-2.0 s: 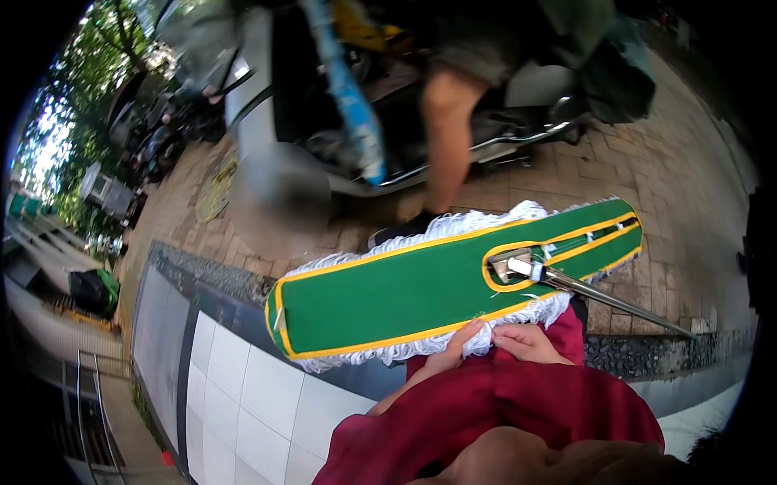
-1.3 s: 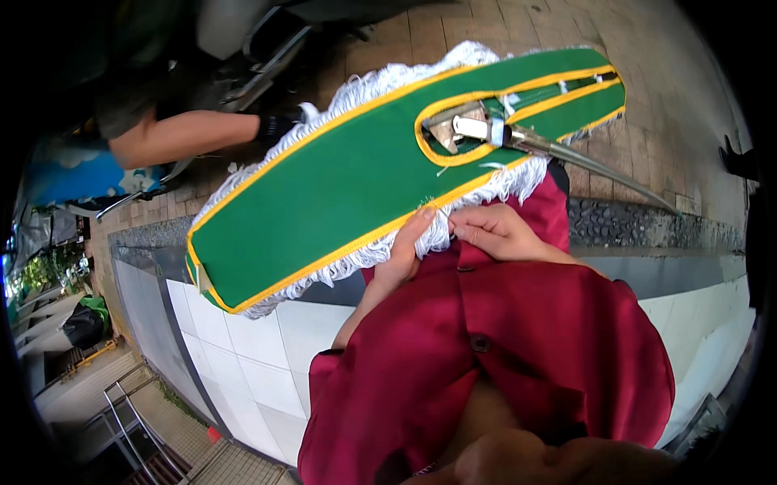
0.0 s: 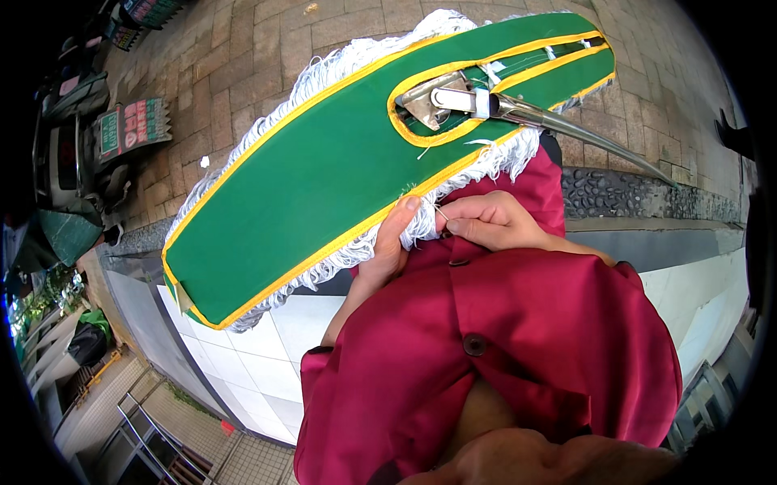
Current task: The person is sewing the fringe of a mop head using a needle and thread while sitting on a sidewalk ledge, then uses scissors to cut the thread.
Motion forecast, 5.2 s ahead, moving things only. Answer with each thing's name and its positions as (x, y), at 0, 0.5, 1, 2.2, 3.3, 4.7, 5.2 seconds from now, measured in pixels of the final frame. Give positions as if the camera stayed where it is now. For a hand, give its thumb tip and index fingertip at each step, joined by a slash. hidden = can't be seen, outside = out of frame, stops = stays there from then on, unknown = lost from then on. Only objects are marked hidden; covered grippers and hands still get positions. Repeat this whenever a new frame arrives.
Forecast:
green flat mop with white fringe: (386, 148) (384, 150) (387, 150) (412, 119) (422, 139) (407, 138) (404, 129)
sewing needle with thread: (438, 212) (435, 212) (435, 209) hidden (449, 178) hidden hidden
left hand: (410, 197)/(424, 183) (410, 199)/(427, 187) (412, 196)/(428, 189) (404, 193)/(431, 181) (441, 193)/(453, 167) (452, 191)/(451, 166) (440, 193)/(448, 173)
right hand: (450, 225)/(437, 230) (446, 225)/(431, 229) (445, 223)/(429, 225) (458, 227)/(455, 210) (466, 203)/(479, 204) (444, 158)/(458, 159) (427, 147)/(440, 141)

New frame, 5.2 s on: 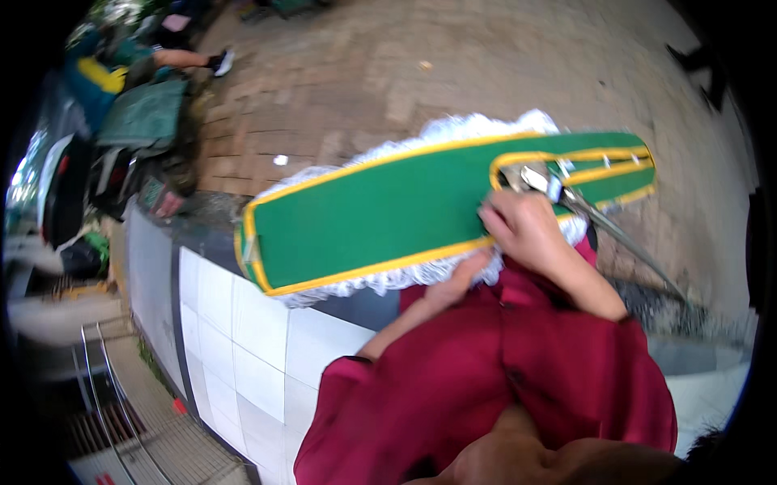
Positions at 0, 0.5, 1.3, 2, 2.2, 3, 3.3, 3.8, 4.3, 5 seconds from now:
sewing needle with thread: hidden (499, 181) (529, 159) (497, 263) (494, 260) hidden hidden hidden hidden (593, 177)
left hand: (477, 257)/(487, 243) (484, 255)/(487, 236) (481, 266)/(481, 253) (473, 257)/(473, 253) (477, 265)/(478, 259) (478, 271)/(479, 266) (480, 265)/(480, 261) (474, 262)/(472, 258) (464, 265)/(466, 263) (474, 260)/(476, 256)
right hand: (485, 213)/(494, 211) (496, 190)/(494, 205) (542, 178)/(529, 169) (511, 270)/(502, 268) (504, 265)/(495, 261) (500, 255)/(491, 250) (504, 247)/(496, 244) (505, 233)/(494, 233) (527, 204)/(522, 210) (605, 199)/(595, 198)

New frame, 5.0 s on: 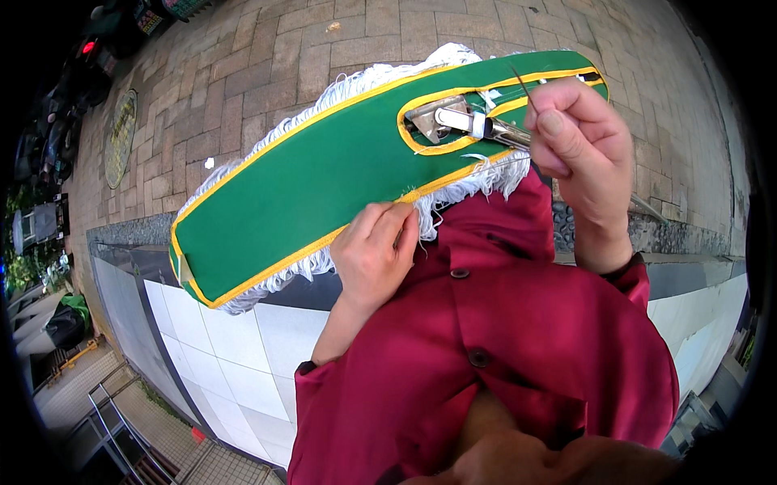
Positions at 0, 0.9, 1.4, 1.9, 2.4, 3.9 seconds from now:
sewing needle with thread: (524, 90) (650, 140) (532, 163) (419, 195) hidden (440, 172)
left hand: (408, 215)/(408, 210) (412, 207)/(408, 193) (413, 205)/(414, 199) (407, 234)/(406, 231) (397, 235)/(395, 233) (387, 240)/(380, 230)
right hand: (547, 114)/(533, 116) (652, 161)/(635, 155) (579, 211)/(568, 206) (433, 219)/(417, 203) (428, 219)/(428, 225) (476, 181)/(458, 163)

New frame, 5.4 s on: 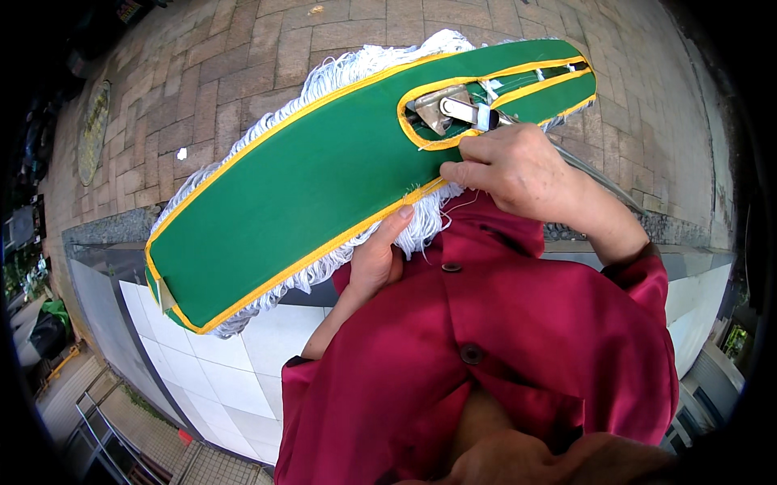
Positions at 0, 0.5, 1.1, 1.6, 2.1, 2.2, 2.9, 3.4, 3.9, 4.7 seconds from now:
left hand: (408, 210)/(405, 184) (408, 208)/(410, 186) (408, 208)/(409, 189) (410, 209)/(409, 189) (410, 209)/(410, 187) (409, 209)/(410, 187) (407, 207)/(410, 186) (420, 214)/(419, 191) (419, 212)/(414, 186) (419, 207)/(416, 185)
right hand: (480, 177)/(457, 169) (474, 176)/(457, 173) (467, 169)/(452, 171) (463, 173)/(451, 172) (471, 169)/(452, 170) (466, 169)/(451, 171) (461, 172)/(451, 171) (461, 176)/(451, 176) (456, 183)/(445, 179) (454, 186)/(446, 179)

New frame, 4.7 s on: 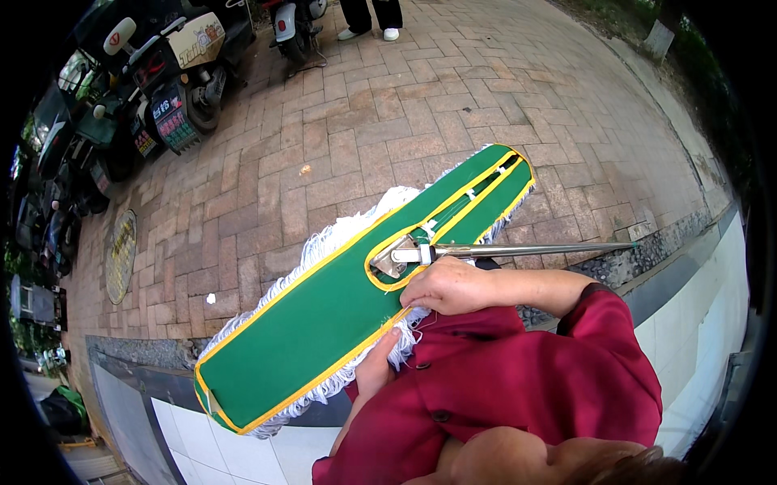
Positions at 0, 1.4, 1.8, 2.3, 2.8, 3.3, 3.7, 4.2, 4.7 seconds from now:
right hand: (416, 308)/(410, 305) (430, 295)/(419, 296) (429, 290)/(414, 293) (421, 291)/(414, 293) (428, 295)/(418, 296) (422, 299)/(416, 299) (424, 298)/(417, 299) (424, 296)/(417, 300) (416, 300)/(413, 300)

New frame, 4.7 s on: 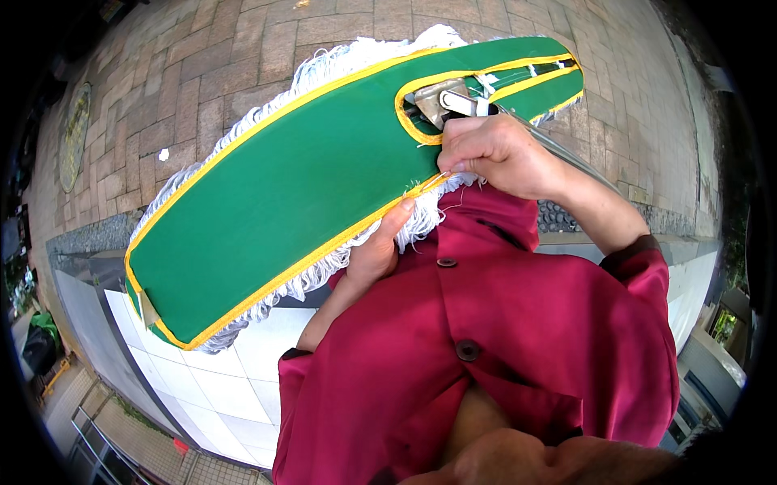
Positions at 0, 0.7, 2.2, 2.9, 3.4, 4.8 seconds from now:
sewing needle with thread: (436, 179) (449, 167) (413, 170) (417, 159) (416, 161) hidden
right hand: (453, 169)/(449, 168) (482, 157)/(463, 157) (441, 147)/(441, 133) (431, 141)/(434, 132) (432, 140)/(438, 131) (430, 232)/(430, 221)

